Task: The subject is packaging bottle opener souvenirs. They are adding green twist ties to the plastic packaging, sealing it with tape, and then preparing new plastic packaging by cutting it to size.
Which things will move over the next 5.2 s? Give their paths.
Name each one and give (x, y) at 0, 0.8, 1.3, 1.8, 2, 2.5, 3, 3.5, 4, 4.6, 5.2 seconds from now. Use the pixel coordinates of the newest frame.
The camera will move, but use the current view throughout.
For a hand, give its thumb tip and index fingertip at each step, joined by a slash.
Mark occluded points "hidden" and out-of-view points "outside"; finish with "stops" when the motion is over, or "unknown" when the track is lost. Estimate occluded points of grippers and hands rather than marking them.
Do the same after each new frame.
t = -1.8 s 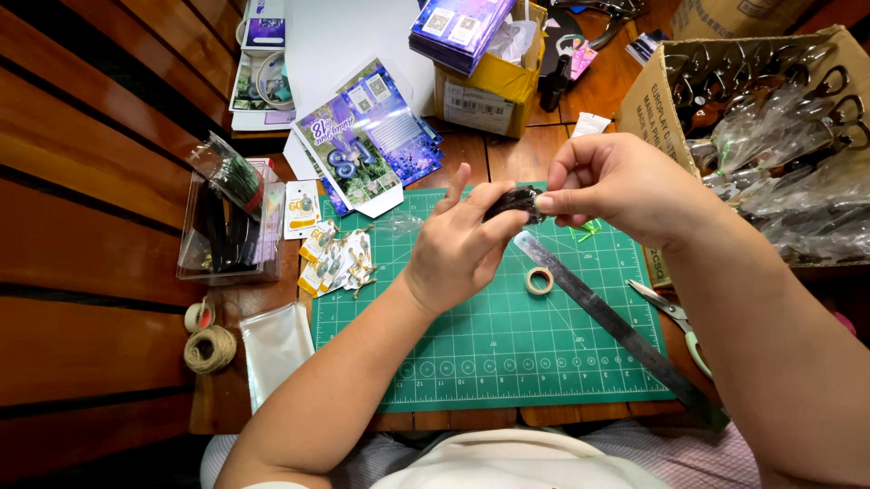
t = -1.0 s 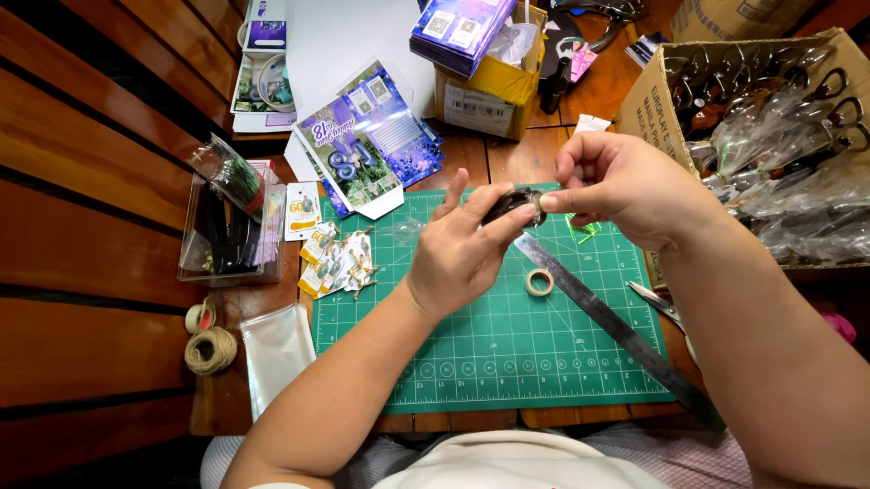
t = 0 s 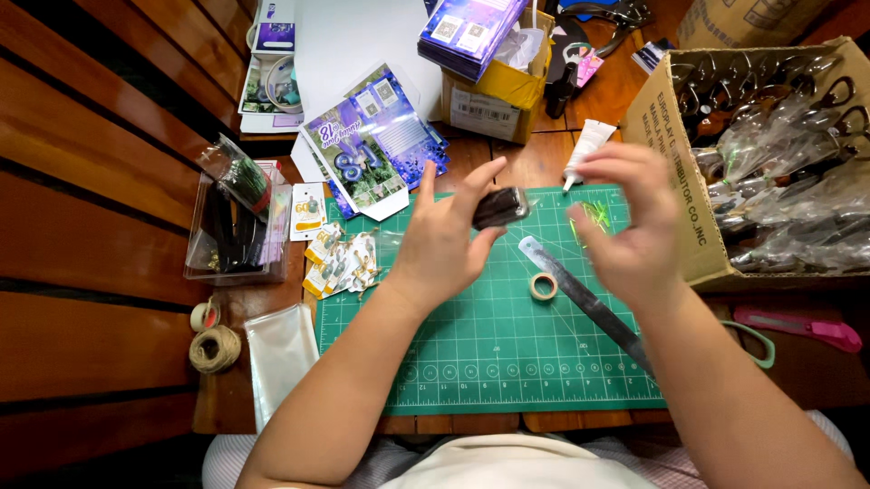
wrapped bottle opener souvenir with tag: (495, 209) (457, 237) (470, 245) stops
small roll of clear tape: (544, 287) (544, 287) (544, 287) (555, 278) (559, 275) (551, 270) (552, 270) (543, 274) (554, 278) (561, 286) (564, 312)
scissors with light green handles: (745, 340) (745, 340) (745, 340) (745, 340) (745, 340) (745, 340) (745, 340) (745, 340) (745, 340) (745, 340) (701, 341)
left hand: (499, 232)/(501, 162) (502, 247)/(496, 244) (536, 275)/(520, 256) (543, 294)/(542, 300) (561, 292)/(553, 291) (553, 284)/(543, 283) (551, 281)/(541, 286) (546, 279)/(534, 295) (560, 283)/(538, 285) (564, 286)/(554, 256) (565, 298)/(562, 276)
right hand: (566, 201)/(570, 173) (540, 256)/(545, 232) (592, 288)/(598, 264) (589, 292)/(592, 271) (590, 280)/(583, 260) (562, 255)/(548, 249) (550, 256)/(547, 255) (553, 252)/(548, 257) (565, 248)/(558, 252) (570, 247)/(564, 246) (731, 379)/(722, 330)

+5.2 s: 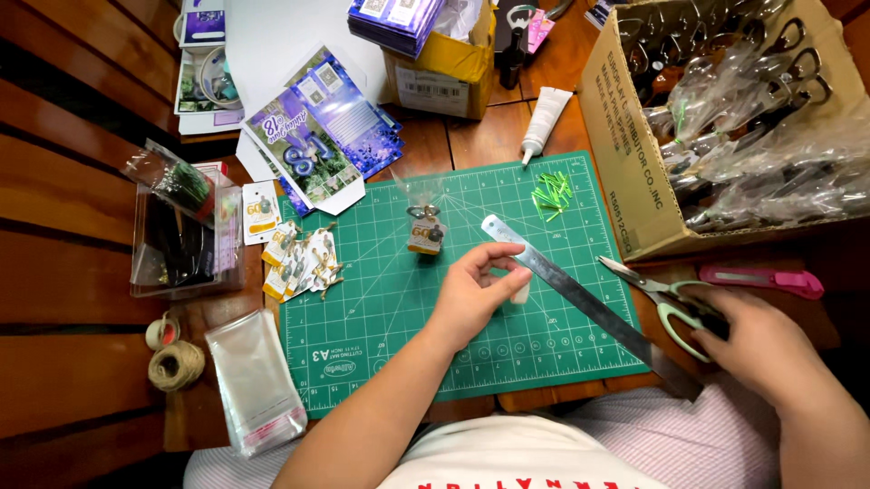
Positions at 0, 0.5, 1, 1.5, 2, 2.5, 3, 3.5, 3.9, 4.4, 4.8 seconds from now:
small roll of clear tape: (519, 289) (509, 293) (509, 302) (510, 299) (512, 299) (465, 316) (379, 313) (367, 315) stops
scissors with light green handles: (669, 302) (686, 322) (621, 313) (602, 301) (604, 299) (643, 306) (668, 295) stops
left hand: (526, 274)/(523, 251) (520, 285)/(519, 255) (522, 301)/(523, 267) (523, 295)/(524, 261) (524, 294)/(526, 260) (474, 329)/(488, 276) (400, 310)/(388, 275) (484, 290)/(492, 249) (479, 279)/(492, 236) (413, 259)/(371, 187) (439, 255)/(431, 211)
right hand: (700, 335)/(690, 288) (712, 355)/(682, 292) (633, 357)/(587, 295) (615, 350)/(572, 287) (607, 339)/(577, 286) (646, 352)/(621, 289) (691, 319)/(695, 283) (545, 241)/(515, 241) (510, 236)/(504, 238) (545, 228)/(547, 220) (522, 246)/(545, 206)

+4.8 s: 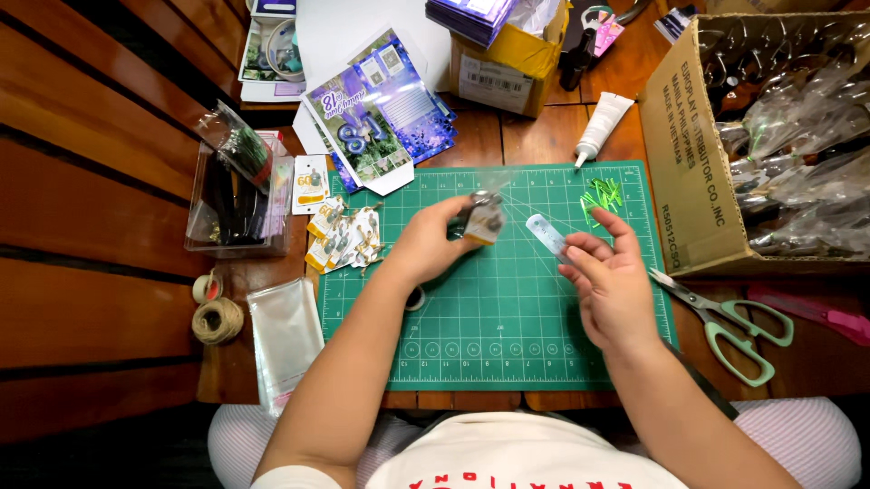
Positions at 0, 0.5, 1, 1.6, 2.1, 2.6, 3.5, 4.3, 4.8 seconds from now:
wrapped bottle opener souvenir with tag: (480, 220) (478, 182) (487, 189) (483, 188) (493, 195) (482, 189) (483, 188) (487, 189) (490, 195)
left hand: (483, 248)/(480, 204) (523, 181)/(504, 168) (533, 190)/(509, 173) (520, 182)/(500, 189) (496, 172)/(497, 198) (498, 173)/(490, 194) (522, 185)/(488, 180) (517, 186)/(491, 183) (499, 175)/(498, 190)
right hand: (569, 249)/(598, 212) (548, 220)/(587, 184) (550, 209)/(594, 176) (536, 210)/(575, 172) (536, 213)/(576, 181) (569, 214)/(567, 212) (547, 214)/(554, 218) (548, 212)/(560, 220) (543, 210)/(555, 215)

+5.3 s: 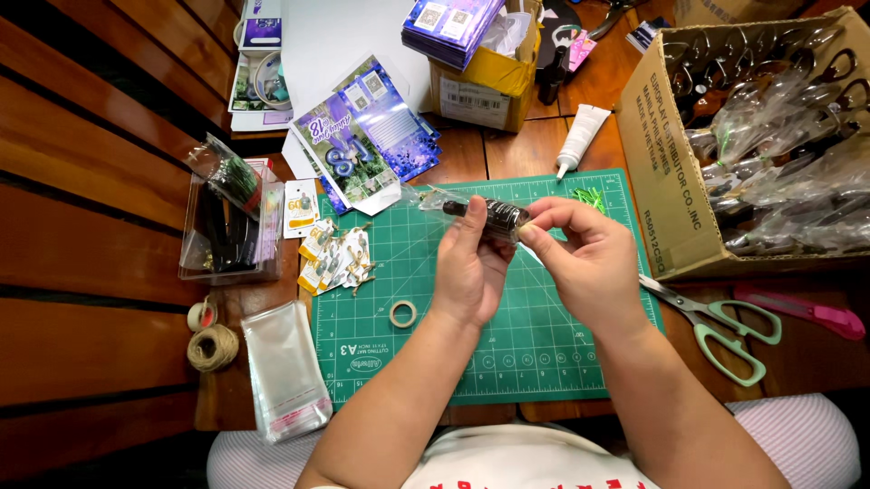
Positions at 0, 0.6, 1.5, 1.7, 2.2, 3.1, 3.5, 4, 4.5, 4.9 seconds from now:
wrapped bottle opener souvenir with tag: (483, 213) (486, 216) (487, 215) (484, 214) (483, 205) (536, 242) (580, 295) (748, 251) outside (865, 139)
left hand: (478, 195)/(485, 214) (486, 202)/(498, 212) (471, 202)/(506, 212) (468, 203)/(504, 213) (524, 237)/(497, 213) (535, 270)/(537, 230) (555, 329)/(569, 284) (619, 321)/(618, 256) (570, 289)/(566, 279) (564, 288)/(565, 281)
right hand: (528, 226)/(533, 226) (527, 229)/(538, 223) (528, 220)/(549, 192) (522, 228)/(546, 194) (558, 217)/(569, 182) (559, 241)/(547, 211) (587, 303)/(567, 277) (835, 229)/(790, 205) outside (854, 119)/(857, 103)

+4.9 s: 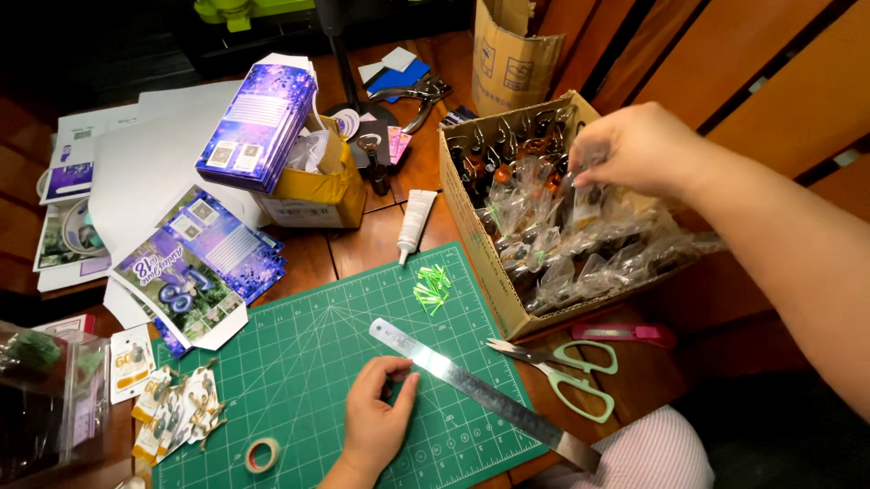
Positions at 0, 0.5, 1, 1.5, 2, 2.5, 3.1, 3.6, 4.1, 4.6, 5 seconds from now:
wrapped bottle opener souvenir with tag: (585, 204) (575, 236) (570, 236) (572, 227) (578, 222) (572, 232) (574, 239) (578, 227) (585, 216) hidden hidden
metal ruler: (478, 390) (478, 390) (478, 390) (478, 390) (478, 390) (478, 390) (478, 390) (478, 390) (478, 390) (478, 390) (442, 372)
left hand: (414, 377)/(413, 369) (410, 377)/(410, 372) (409, 378)/(410, 376) (412, 381)/(413, 378) (412, 383)/(413, 381) (412, 383)/(413, 379) (411, 384)/(413, 381) (410, 385)/(412, 382) (401, 392)/(400, 390) outside/(229, 452) (251, 473)/(232, 458)
right hand: (575, 188)/(574, 175) (576, 230)/(562, 220) (578, 232)/(557, 223) (563, 197)/(549, 179) (560, 192)/(598, 199) (587, 196)/(558, 212) (581, 218)/(572, 221) (564, 194)/(567, 197) (600, 194)/(590, 178) (522, 420)/(509, 392) (499, 433)/(485, 391)

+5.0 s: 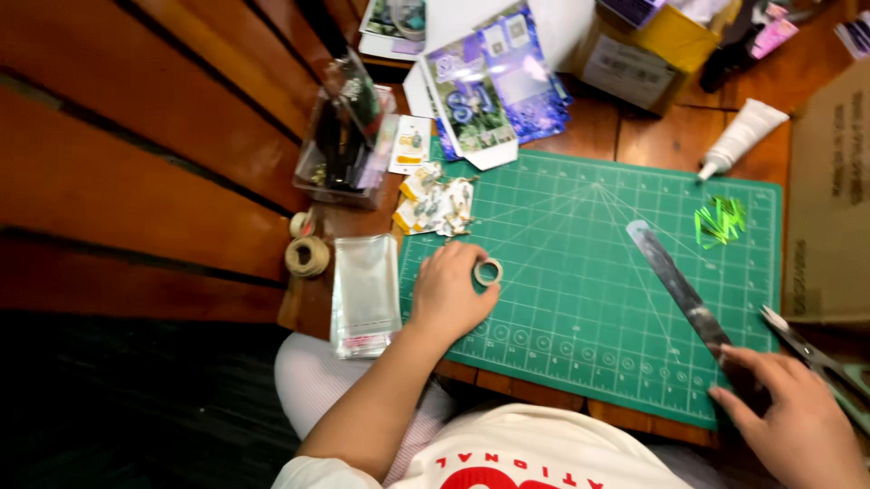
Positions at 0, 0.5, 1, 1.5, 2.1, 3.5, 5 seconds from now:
small roll of clear tape: (487, 272) (356, 217) stops
metal ruler: (693, 307) (694, 306) (696, 309) (695, 309) (697, 311) (829, 364) (829, 364)
single clear plastic bag: hidden (371, 296) (371, 296) (370, 295) (370, 293) (626, 272) (544, 240)
left hand: (494, 285)/(483, 265) (366, 226)/(345, 217) (391, 292)/(383, 263) (386, 283)/(382, 268) (375, 270)/(378, 272) (635, 227)/(641, 202) (556, 275)/(533, 231)
right hand: (718, 395)/(726, 350) (724, 385)/(730, 354) (734, 404)/(744, 361) (735, 402)/(743, 354) (736, 394)/(756, 369) (744, 291)/(691, 240) (569, 240)/(561, 222)

